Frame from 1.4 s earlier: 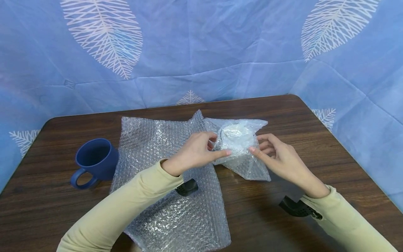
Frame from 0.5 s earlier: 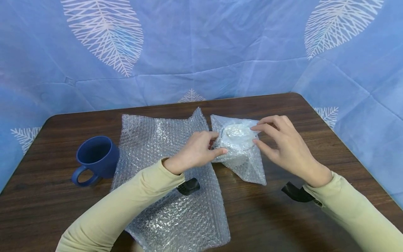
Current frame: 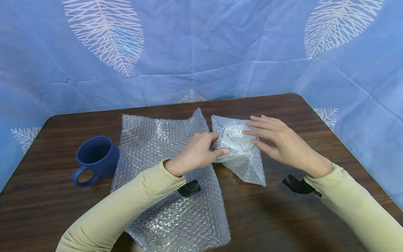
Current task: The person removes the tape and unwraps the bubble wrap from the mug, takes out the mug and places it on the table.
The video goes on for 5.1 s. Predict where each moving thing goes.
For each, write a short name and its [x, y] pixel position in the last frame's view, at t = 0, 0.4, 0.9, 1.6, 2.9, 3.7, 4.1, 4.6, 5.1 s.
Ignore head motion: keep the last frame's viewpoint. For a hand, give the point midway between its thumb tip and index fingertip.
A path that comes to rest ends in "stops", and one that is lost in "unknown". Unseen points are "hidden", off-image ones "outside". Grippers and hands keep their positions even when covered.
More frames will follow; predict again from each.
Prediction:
left hand: [229, 151] [230, 145] [229, 150] [231, 145] [231, 143] [230, 149] [229, 151] stops

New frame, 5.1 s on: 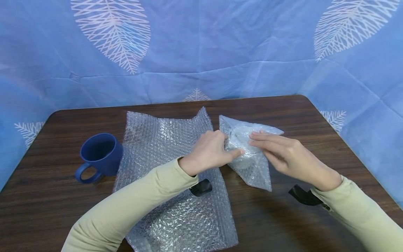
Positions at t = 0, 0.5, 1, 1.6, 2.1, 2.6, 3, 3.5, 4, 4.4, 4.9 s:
strip of clear tape: hidden hidden hidden [247, 136] [261, 120] [271, 106] [262, 116] [259, 128] hidden hidden hidden
right hand: [261, 148] [260, 151] [261, 153] [257, 145] [270, 120] [285, 107] [273, 115] [267, 131] [270, 130] [269, 132] [270, 124]

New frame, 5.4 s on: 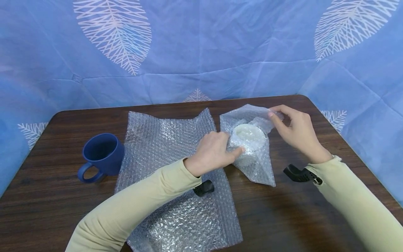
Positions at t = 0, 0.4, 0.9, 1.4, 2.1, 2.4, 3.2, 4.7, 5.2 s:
clear bubble wrap sheet: [250, 144] [250, 140] [250, 139] [250, 139] [251, 139] [250, 139] [260, 139] [262, 142] [258, 143]
left hand: [239, 151] [239, 151] [239, 151] [240, 151] [241, 150] [241, 150] [242, 143] [249, 171] [253, 169]
right hand: [273, 113] [275, 106] [273, 102] [275, 97] [255, 127] [258, 125] [297, 125] [294, 144] [281, 166]

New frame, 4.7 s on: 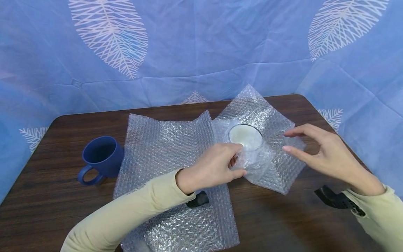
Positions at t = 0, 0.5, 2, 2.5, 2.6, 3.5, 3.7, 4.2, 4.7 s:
clear bubble wrap sheet: [257, 141] [254, 143] [257, 143] [258, 143] [258, 143] [251, 158] stops
left hand: [245, 170] [248, 168] [225, 147] [216, 151] [215, 154] [211, 167] [209, 165] [206, 167] [207, 160]
right hand: [289, 142] [277, 164] [275, 173] [278, 169] [279, 169] [283, 186] [269, 173] [243, 160] [241, 155]

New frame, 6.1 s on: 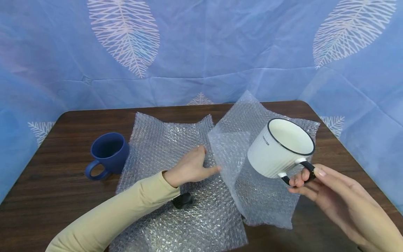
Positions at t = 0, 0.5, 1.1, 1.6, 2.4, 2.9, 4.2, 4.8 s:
white mug with black rim and handle: [281, 148] [289, 170] [291, 206] [272, 205] [269, 170] [281, 159] [263, 149] [245, 151]
clear bubble wrap sheet: [261, 161] [261, 161] [261, 161] [261, 161] [269, 140] [283, 129] [289, 128] [284, 126]
left hand: [217, 157] [212, 164] [206, 164] [202, 164] [200, 164] [199, 165] [194, 164] [185, 164]
right hand: [312, 177] [327, 205] [345, 237] [310, 229] [294, 193] [302, 180] [285, 176] [264, 171]

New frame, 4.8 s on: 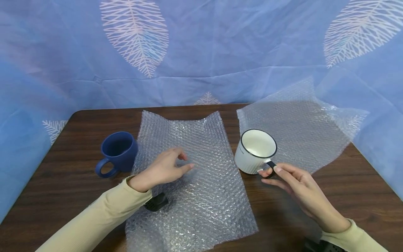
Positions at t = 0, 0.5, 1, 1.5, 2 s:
white mug with black rim and handle: [256, 152] [253, 151] [248, 153] [245, 149] [243, 143]
right hand: [274, 172] [272, 170] [268, 174] [261, 168] [256, 160]

